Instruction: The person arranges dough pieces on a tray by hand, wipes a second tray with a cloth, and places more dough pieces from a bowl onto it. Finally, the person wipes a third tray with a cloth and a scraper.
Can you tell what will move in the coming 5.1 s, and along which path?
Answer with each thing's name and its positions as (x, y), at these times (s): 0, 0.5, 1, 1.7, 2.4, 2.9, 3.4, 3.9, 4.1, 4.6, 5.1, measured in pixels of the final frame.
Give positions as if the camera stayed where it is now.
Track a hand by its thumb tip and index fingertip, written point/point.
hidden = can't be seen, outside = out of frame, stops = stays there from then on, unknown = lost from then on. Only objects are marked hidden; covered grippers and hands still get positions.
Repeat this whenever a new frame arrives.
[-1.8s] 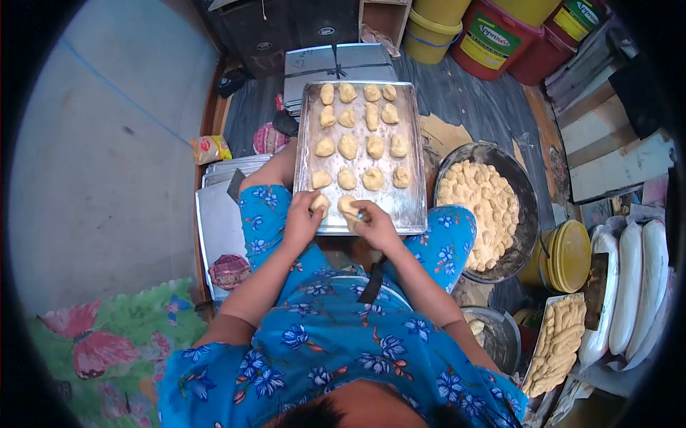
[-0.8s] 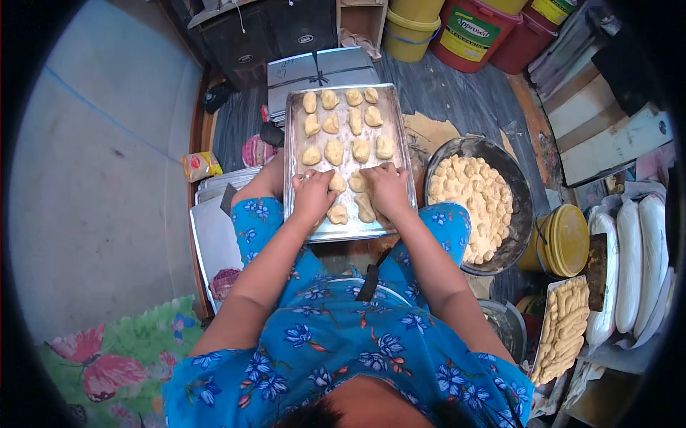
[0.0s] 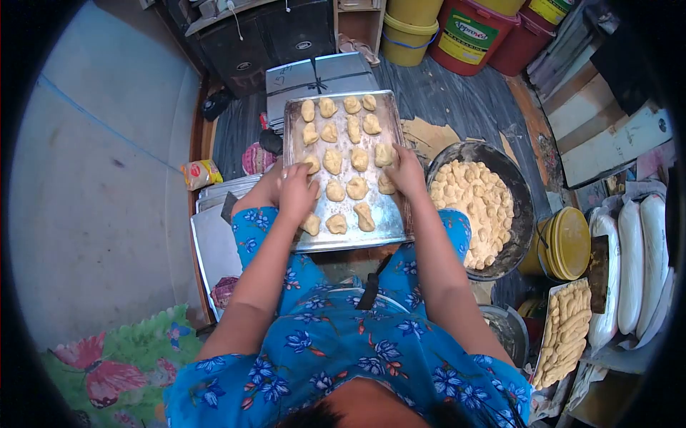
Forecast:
oval dough piece: hidden hidden hidden (430, 211) (395, 210) (388, 213) stops
left hand: (316, 183)/(309, 163) (333, 171)/(326, 149) (312, 168)/(303, 148) (357, 209)/(355, 188) (335, 205)/(330, 182) (319, 200)/(312, 178) (309, 196)/(301, 181) (339, 232)/(341, 218) (337, 230)/(340, 215) (329, 194)/(322, 178) (342, 172)/(333, 156)
right hand: (387, 169)/(394, 149) (368, 169)/(364, 152) (435, 170)/(444, 157) (422, 197)/(424, 195) (401, 224)/(400, 204) (393, 213)/(397, 192) (388, 194)/(391, 172) (383, 217)/(385, 202) (366, 231)/(364, 206) (372, 195)/(380, 170) (355, 175)/(356, 161)

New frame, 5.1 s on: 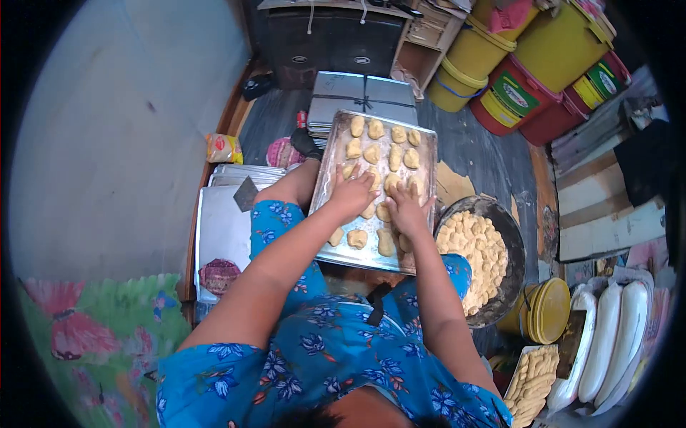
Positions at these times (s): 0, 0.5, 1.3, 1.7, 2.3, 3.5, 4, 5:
empty metal baking tray: (224, 231) (224, 231) (236, 244) (213, 256) (164, 249) (223, 152) (199, 152) (192, 200)
round pink patterned cloth: (219, 277) (219, 277) (216, 280) (178, 278) (155, 248) (315, 203) (167, 216) (149, 96)
dark flat metal scraper: (245, 194) (245, 194) (245, 194) (230, 210) (234, 235) stops
left hand: (377, 194)/(371, 177) (251, 213)/(276, 214) (210, 281)/(206, 281) (179, 289)/(177, 289) (169, 276)/(159, 268) (183, 246)/(178, 210) (181, 278)/(165, 230) (181, 334)/(168, 288)
right hand: (388, 201)/(392, 188) (253, 236)/(241, 211) (247, 288)/(231, 271) (244, 281)/(231, 268) (188, 271)/(184, 250) (322, 171)/(312, 168) (174, 249)/(142, 229) (155, 112)/(147, 95)

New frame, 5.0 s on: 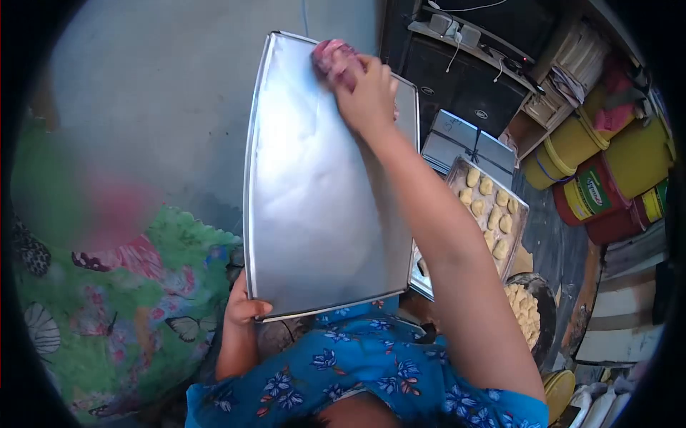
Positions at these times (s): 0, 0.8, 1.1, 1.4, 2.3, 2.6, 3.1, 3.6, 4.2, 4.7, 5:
empty metal baking tray: (327, 182) (315, 165) (316, 151) (323, 162) (284, 162) (318, 172) (473, 180) (505, 231) (402, 142) (367, 193) (374, 195)
round pink patterned cloth: (339, 64) (349, 117) (314, 172) (345, 67) (361, 218) (361, 218) (361, 218) (361, 218) hidden hidden hidden
left hand: (266, 306)/(267, 254) (251, 282)/(252, 235) (243, 285)/(245, 231) (244, 284)/(248, 230) (235, 282)/(226, 233) (260, 276)/(255, 220) (422, 298)/(432, 236) (426, 215)/(424, 212) (322, 170)/(327, 165) (286, 227)/(294, 218) (291, 228)/(300, 220)
right hand: (336, 82)/(335, 62) (352, 136)/(350, 118) (334, 189)/(313, 170) (340, 82)/(340, 66) (454, 110)/(504, 98) (303, 180)/(328, 139) (439, 192)/(482, 142) (557, 268)/(556, 241) (521, 248)/(524, 241) (503, 225)/(512, 218) (504, 228)/(515, 220)

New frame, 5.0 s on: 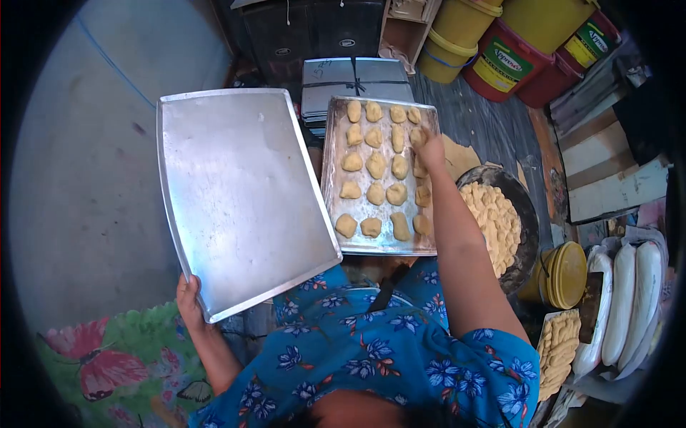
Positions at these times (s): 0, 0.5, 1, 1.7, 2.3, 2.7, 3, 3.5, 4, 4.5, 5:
empty metal baking tray: (244, 198) (243, 195) (246, 203) (244, 199) (239, 203) (238, 203) (241, 202) (308, 176) (383, 171) (381, 172) (367, 173)
left hand: (190, 277)/(197, 262) (187, 276)/(194, 260) (189, 278)/(197, 266) (187, 281)/(193, 263) (184, 280)/(191, 265) (183, 285)/(189, 265) (184, 283)/(190, 265) (231, 249)/(241, 231) (324, 201)/(316, 189) (322, 214)/(312, 198) (256, 221)/(248, 218)
right hand: (415, 143)/(423, 128) (415, 166)/(423, 151) (399, 185)/(400, 169) (380, 203)/(377, 185) (368, 233)/(367, 215) (358, 233)/(348, 218) (353, 199)/(343, 187) (394, 182)/(385, 175) (438, 193)/(446, 185) (438, 197)/(445, 188) (421, 185)/(424, 187)

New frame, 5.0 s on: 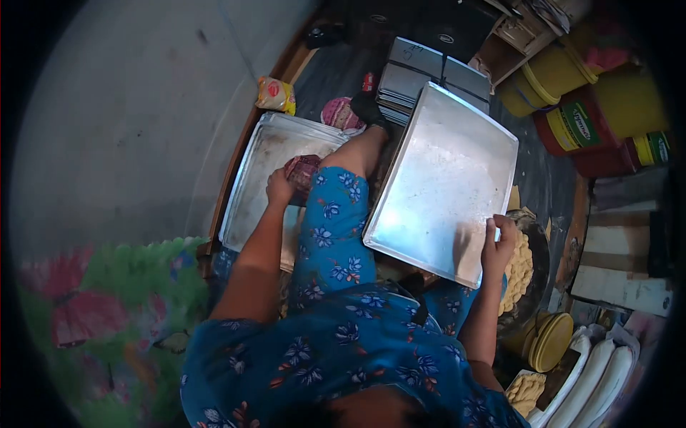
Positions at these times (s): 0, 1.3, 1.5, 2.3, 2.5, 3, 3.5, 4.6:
empty metal baking tray: (446, 184) (467, 199) (467, 199) (467, 199) (467, 199) (449, 186) (451, 181) (453, 180)
round pink patterned cloth: (303, 174) (381, 203) (400, 236) (405, 242) (419, 231) (405, 243) (425, 137) (416, 212)
left hand: (295, 179)/(286, 174) (323, 198)/(358, 176) (375, 228)/(396, 205) (411, 251)/(409, 223) (403, 239)/(399, 215) (374, 202)/(379, 192) (385, 202)/(382, 189) (383, 201)/(384, 180)
right hand: (492, 220)/(492, 222) (423, 258)/(451, 224) (399, 272)/(420, 216) (408, 278)/(426, 228) (426, 257)/(438, 219) (397, 259)/(396, 236) (425, 144)/(427, 129) (428, 228)/(424, 208)

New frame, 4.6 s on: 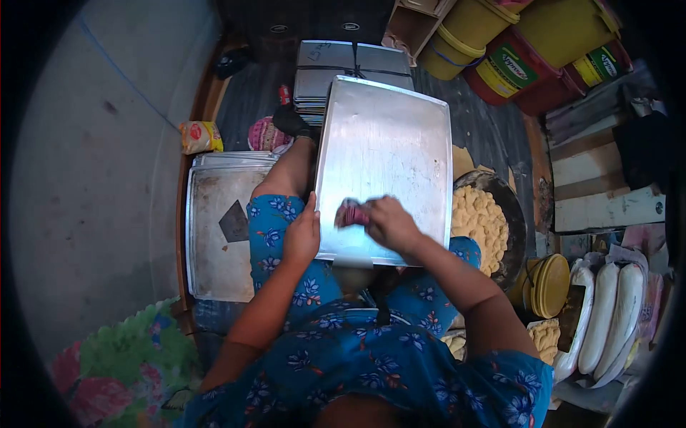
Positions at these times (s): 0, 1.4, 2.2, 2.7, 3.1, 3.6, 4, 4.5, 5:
round pink patterned cloth: (355, 214) (414, 118) (388, 224) (425, 196) (376, 165) (412, 246) (408, 184) (346, 226) (367, 273)
right hand: (371, 227)/(360, 208) (425, 129)/(422, 117) (396, 233)/(390, 219) (402, 216)/(424, 185) (361, 182)/(371, 156) (407, 271)/(413, 245) (390, 190)/(410, 164) (330, 252)/(325, 226) (365, 296)/(357, 278)

